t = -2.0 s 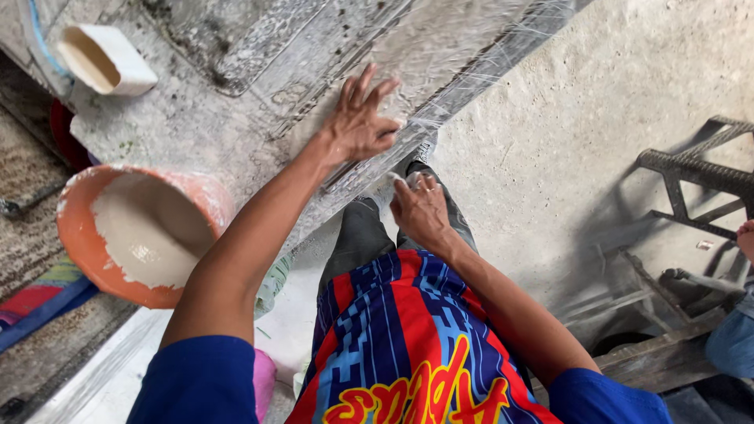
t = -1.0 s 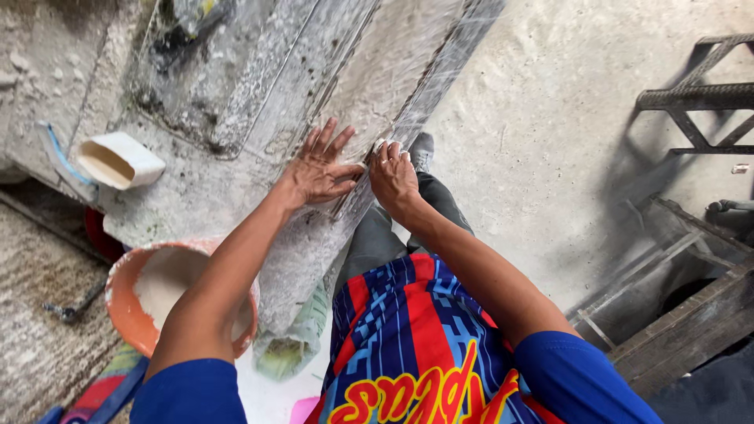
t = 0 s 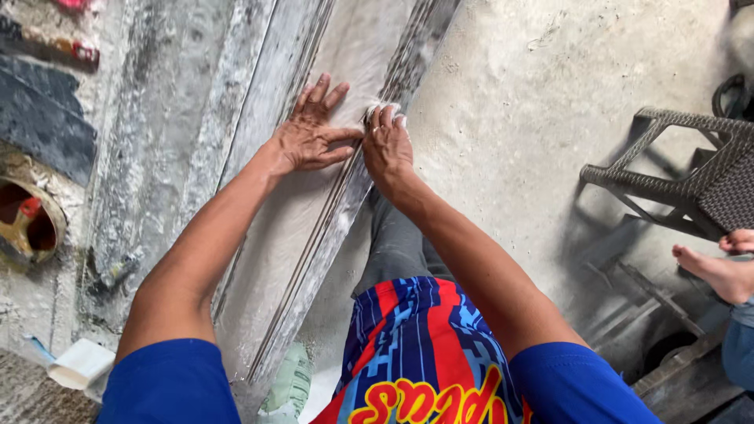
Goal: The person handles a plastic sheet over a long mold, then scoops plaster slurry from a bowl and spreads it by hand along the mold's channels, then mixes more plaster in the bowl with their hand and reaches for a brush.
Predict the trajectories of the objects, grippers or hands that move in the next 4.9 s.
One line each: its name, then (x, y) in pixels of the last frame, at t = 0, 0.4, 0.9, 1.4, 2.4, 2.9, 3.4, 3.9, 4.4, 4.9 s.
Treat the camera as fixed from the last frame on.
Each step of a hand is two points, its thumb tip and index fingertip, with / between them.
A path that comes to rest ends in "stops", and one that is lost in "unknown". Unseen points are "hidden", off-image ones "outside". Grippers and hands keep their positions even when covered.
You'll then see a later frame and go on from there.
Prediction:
left hand: (364, 153)/(373, 128) outside outside outside outside outside outside outside outside outside
right hand: (370, 137)/(372, 103) outside outside outside outside outside outside outside outside outside

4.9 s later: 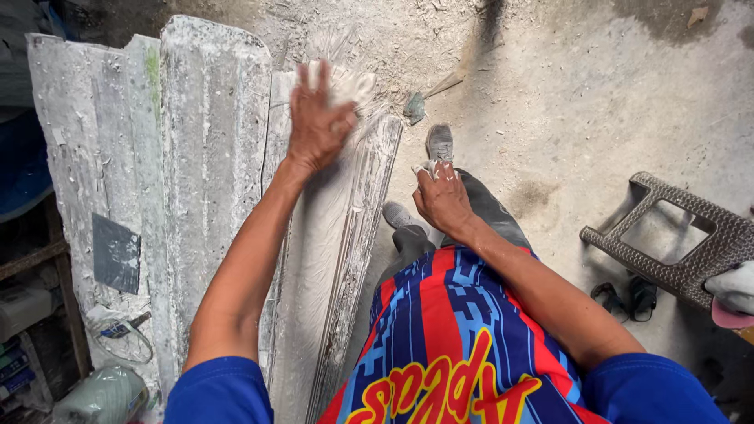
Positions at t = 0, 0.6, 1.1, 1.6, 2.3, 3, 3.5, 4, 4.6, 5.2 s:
left hand: (355, 108)/(355, 101) (376, 157)/(378, 134) (383, 140)/(386, 113) (387, 97)/(384, 76) (381, 173)/(358, 148) (394, 139)/(364, 110) (384, 177)/(355, 167) (392, 220)/(362, 212) (386, 220)/(358, 214) (351, 133)/(324, 133)
right hand: (417, 187)/(418, 173) (393, 182)/(394, 165) (400, 179)/(404, 162) (404, 172)/(407, 156) (375, 164)/(366, 130) (376, 129)/(362, 85) outside/(316, 27) (316, 133)/(304, 79) (337, 35)/outside (391, 104)/(356, 71)

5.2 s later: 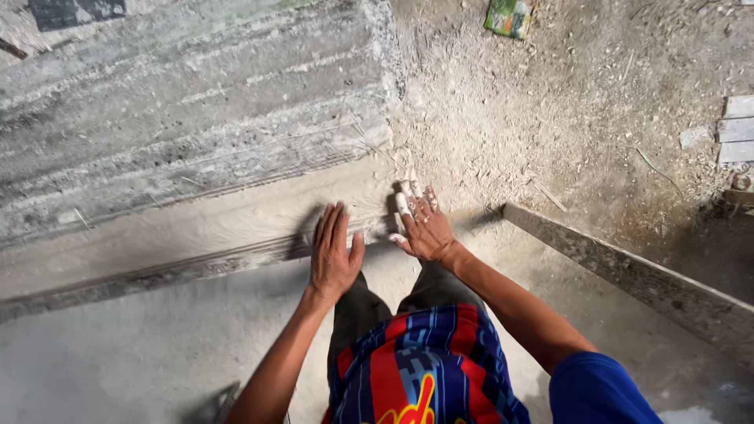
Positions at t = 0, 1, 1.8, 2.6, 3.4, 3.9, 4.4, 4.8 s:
left hand: (359, 233)/(347, 210) (373, 187)/(336, 182) (368, 153)/(338, 147) (408, 138)/(375, 125) (382, 162)/(362, 147) (316, 170)/(293, 155) (230, 252)/(223, 239) (212, 301)/(206, 291)
right hand: (395, 237)/(405, 196) (426, 141)/(405, 141) (391, 123)/(391, 119) (312, 135)/(293, 138) (377, 111)/(349, 124) (235, 124)/(222, 141) (116, 168)/(114, 157) (214, 179)/(197, 158)

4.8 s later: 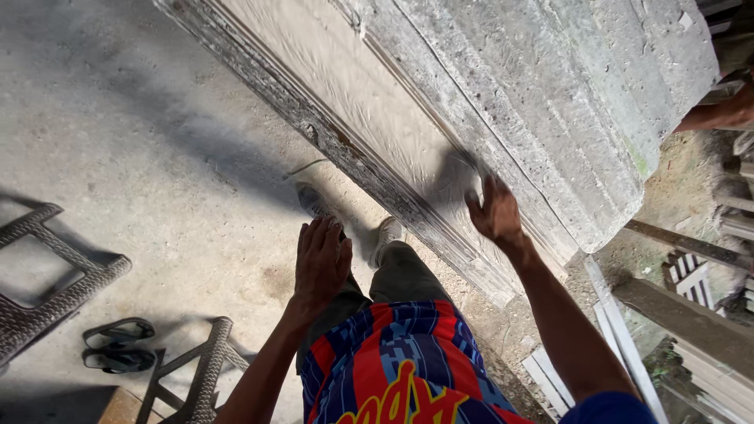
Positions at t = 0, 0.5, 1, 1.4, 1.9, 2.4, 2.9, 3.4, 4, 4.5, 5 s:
left hand: (349, 243)/(339, 222) (316, 241)/(306, 220) (238, 240)/(224, 222) (216, 167)/(207, 149) (148, 29)/(137, 12) (188, 12)/outside outside outside outside outside outside
right hand: (468, 184)/(473, 157) (397, 145)/(419, 118) (369, 73)/(371, 49) (387, 81)/(382, 67) outside (400, 102)/(398, 92) outside outside outside outside outside

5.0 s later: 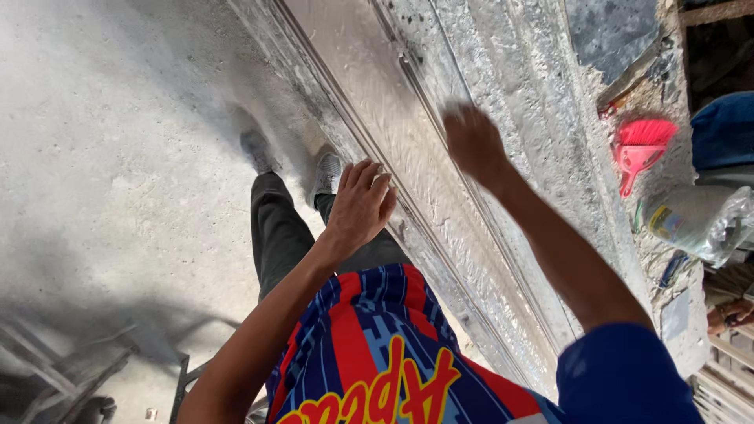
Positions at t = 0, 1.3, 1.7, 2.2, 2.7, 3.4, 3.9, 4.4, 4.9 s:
left hand: (397, 191)/(390, 175) (262, 116)/(257, 100) (265, 97)/(260, 80) (235, 14)/outside outside outside outside outside (74, 64)/(75, 47)
right hand: (447, 121)/(441, 105) (395, 42)/(390, 17) (389, 68)/(392, 53) outside (250, 7)/(290, 10) outside (311, 64)/(328, 46) outside (248, 32)/(278, 9)

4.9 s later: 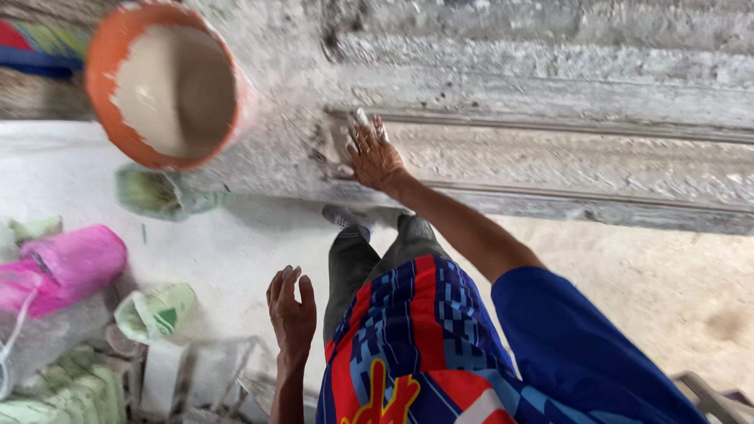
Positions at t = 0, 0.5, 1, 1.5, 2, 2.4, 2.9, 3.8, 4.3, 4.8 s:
left hand: (305, 280)/(299, 270) (390, 285)/(378, 275) (550, 337)/(537, 328) (738, 337)/(716, 326) outside outside outside outside outside outside
right hand: (346, 172)/(346, 139) (471, 167)/(483, 121) (630, 169)/(646, 120) outside outside outside outside outside outside outside

